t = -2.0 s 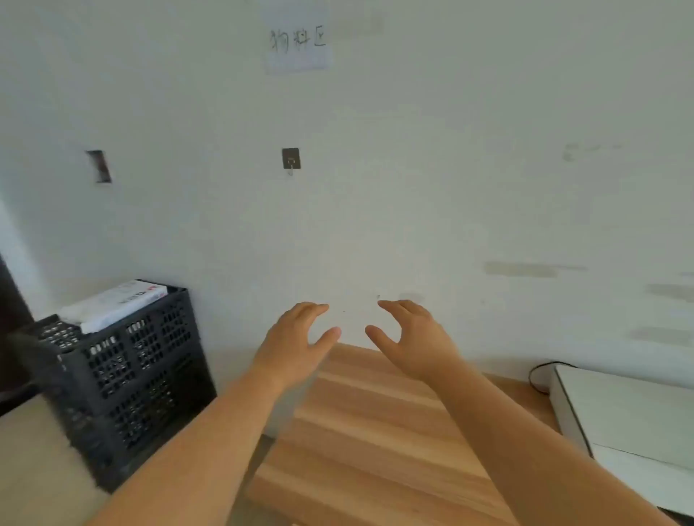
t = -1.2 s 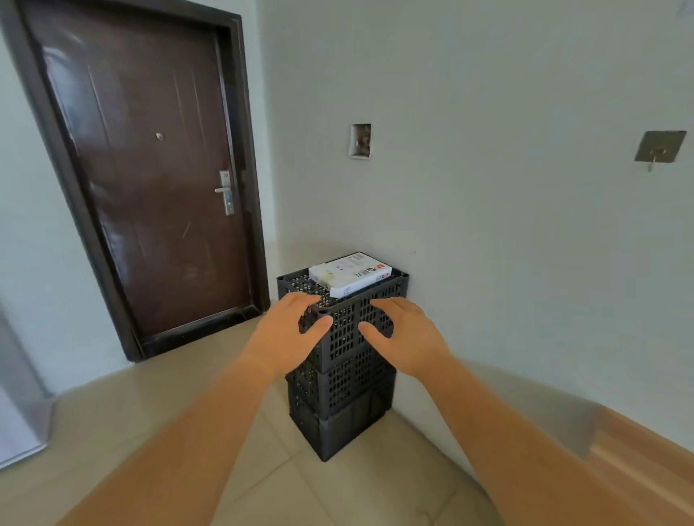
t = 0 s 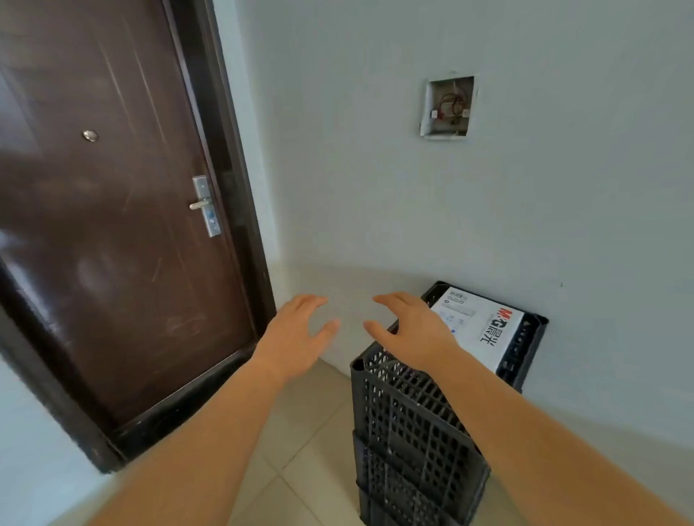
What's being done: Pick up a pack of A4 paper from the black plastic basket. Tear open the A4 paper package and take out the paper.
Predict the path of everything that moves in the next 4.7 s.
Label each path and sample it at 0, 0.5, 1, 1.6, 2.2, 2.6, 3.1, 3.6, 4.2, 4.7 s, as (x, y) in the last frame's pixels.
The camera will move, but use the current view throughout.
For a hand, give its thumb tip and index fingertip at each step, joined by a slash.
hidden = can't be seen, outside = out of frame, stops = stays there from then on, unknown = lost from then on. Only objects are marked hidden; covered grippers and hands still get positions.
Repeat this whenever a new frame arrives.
white M&G A4 paper package: (468, 329) (468, 329) (468, 329) (459, 332) (459, 332) (457, 334) (456, 335) (457, 337) (455, 327) (452, 325)
left hand: (337, 318)/(327, 297) (413, 295)/(415, 277) (439, 300)/(442, 287) (438, 323)/(442, 313) (440, 323)/(444, 314) (437, 335)/(442, 321) (433, 372)/(447, 339) (436, 379)/(451, 349) (444, 345)/(448, 352) (425, 347)/(429, 343)
right hand: (368, 319)/(375, 293) (443, 308)/(461, 293) (448, 322)/(465, 314) (444, 360)/(457, 360) (454, 350)/(454, 358) (433, 388)/(430, 392) (460, 379)/(481, 360) (481, 402)/(501, 378) (448, 359)/(465, 342) (457, 344)/(461, 345)

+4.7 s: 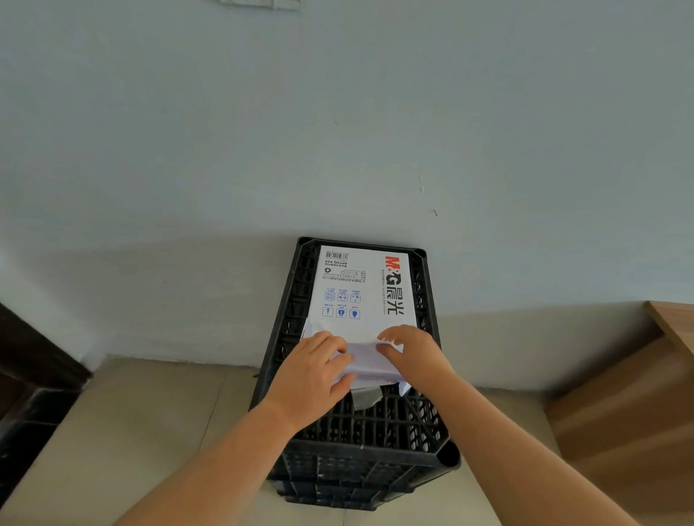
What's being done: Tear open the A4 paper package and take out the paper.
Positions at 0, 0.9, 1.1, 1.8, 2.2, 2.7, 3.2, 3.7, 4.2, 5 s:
stack of white A4 sheets: hidden (361, 365) (362, 365) (362, 369) (363, 371) (362, 396) (359, 410) (359, 452) outside outside
left hand: (352, 374)/(349, 360) (351, 355)/(353, 351) (345, 358)/(349, 352) (332, 362)/(345, 351) (311, 393)/(330, 373) (318, 433)/(335, 414) (297, 395)/(302, 391) (302, 467)/(314, 431) outside outside
right hand: (380, 341)/(379, 335) (380, 340)/(382, 333) (380, 342)/(381, 335) (379, 346)/(379, 340) (379, 353)/(379, 342) (423, 394)/(425, 404) (416, 434)/(413, 425) (433, 500)/(433, 461) outside outside

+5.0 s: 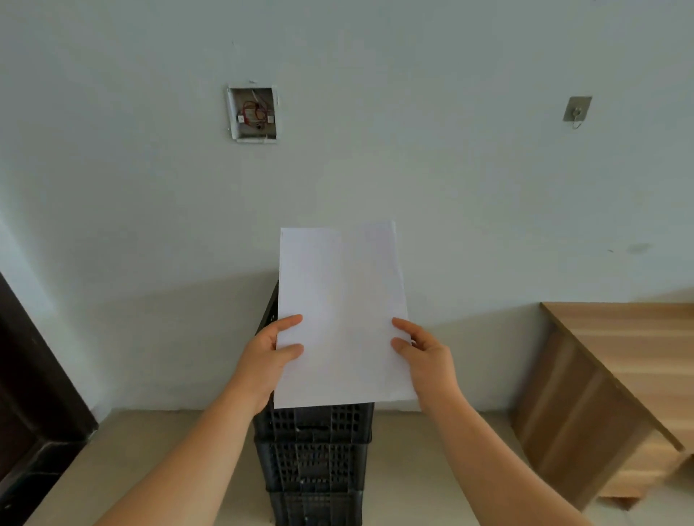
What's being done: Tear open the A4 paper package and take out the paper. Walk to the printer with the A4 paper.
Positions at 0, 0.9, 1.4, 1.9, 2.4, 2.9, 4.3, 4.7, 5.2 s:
stack of white A4 sheets: (342, 316) (523, 303) outside outside outside outside outside outside outside
left hand: (302, 350)/(304, 317) (474, 313)/(484, 294) (666, 321)/(684, 300) outside outside outside outside outside outside
right hand: (392, 343)/(390, 324) (580, 346)/(583, 330) outside outside outside outside outside outside outside

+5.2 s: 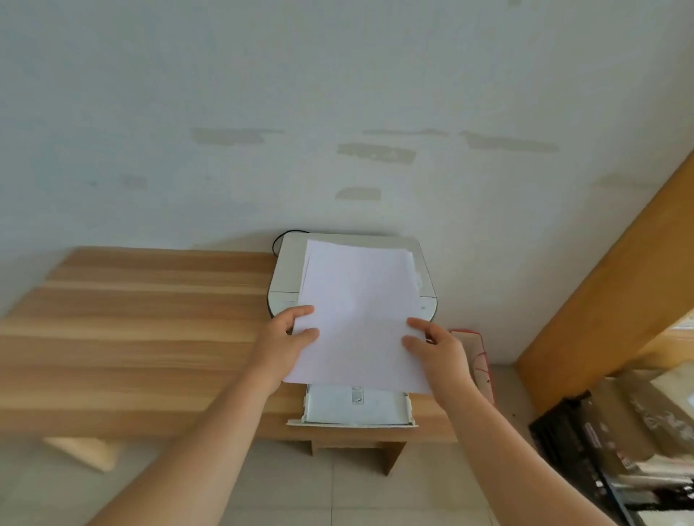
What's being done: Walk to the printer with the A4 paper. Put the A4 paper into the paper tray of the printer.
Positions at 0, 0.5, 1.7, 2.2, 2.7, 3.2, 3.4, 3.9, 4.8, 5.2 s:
stack of white A4 sheets: (359, 316) (361, 361) (358, 407) (357, 385) (359, 389) (360, 373) stops
left hand: (318, 328)/(315, 306) (323, 379)/(317, 360) (321, 434)/(321, 415) (309, 412)/(317, 393) (312, 421)/(322, 406) (312, 391)/(318, 379) (310, 385)/(314, 372) (318, 376)/(319, 364) (339, 410)/(349, 375) (338, 409)/(350, 376)
right hand: (408, 336)/(408, 319) (403, 375)/(400, 360) (401, 433)/(395, 424) (397, 402)/(392, 395) (402, 403)/(396, 398) (403, 377)/(393, 369) (396, 369)/(390, 362) (392, 362)/(396, 351) (369, 414)/(359, 372) (369, 414)/(358, 374)

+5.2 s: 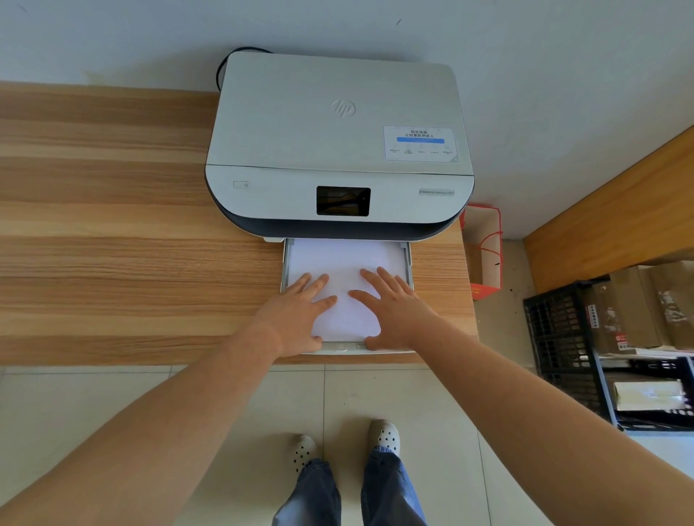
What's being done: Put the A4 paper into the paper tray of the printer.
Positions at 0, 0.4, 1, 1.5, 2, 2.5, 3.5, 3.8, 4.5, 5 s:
left hand: (322, 334)/(338, 290) (322, 335)/(338, 292) (288, 278)/(283, 273) (286, 272)/(282, 280) (288, 277)/(284, 285) (290, 276)/(286, 283) (287, 276)/(284, 286) (289, 276)/(286, 284) (330, 372)/(328, 326) (322, 353)/(319, 309)
right hand: (362, 338)/(350, 286) (361, 341)/(350, 288) (406, 274)/(408, 272) (417, 275)/(414, 279) (415, 283)/(412, 289) (411, 280)/(408, 284) (411, 280)/(407, 284) (411, 280)/(407, 284) (353, 359)/(362, 322) (363, 348)/(357, 296)

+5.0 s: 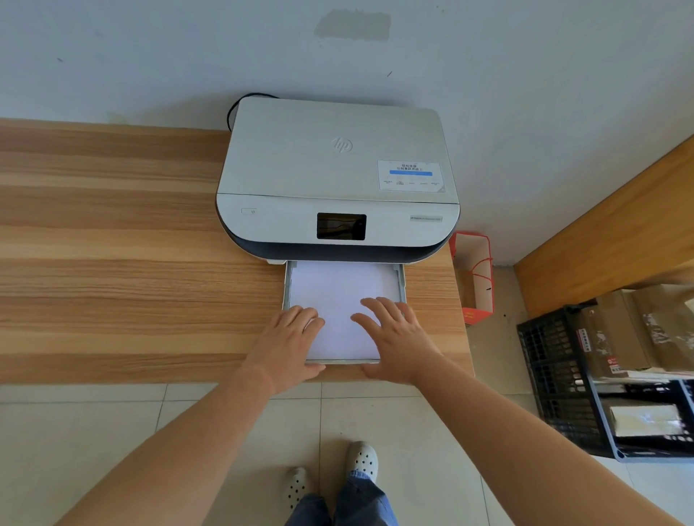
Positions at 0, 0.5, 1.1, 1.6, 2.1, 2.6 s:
stack of white A4 sheets: (344, 305) (343, 287) (345, 274) (345, 268) (347, 264) hidden
printer paper tray: (344, 313) (343, 298) (345, 284) (345, 275) (347, 269) (344, 264)
left hand: (321, 370)/(318, 328) (324, 334)/(317, 282) (321, 297)/(314, 242) (318, 283)/(313, 234) (313, 277)/(313, 234) (310, 271)/(312, 234)
right hand: (360, 364)/(354, 314) (368, 331)/(362, 277) (366, 296)/(367, 241) (368, 281)/(373, 223) (370, 274)/(373, 225) (372, 267)/(373, 224)

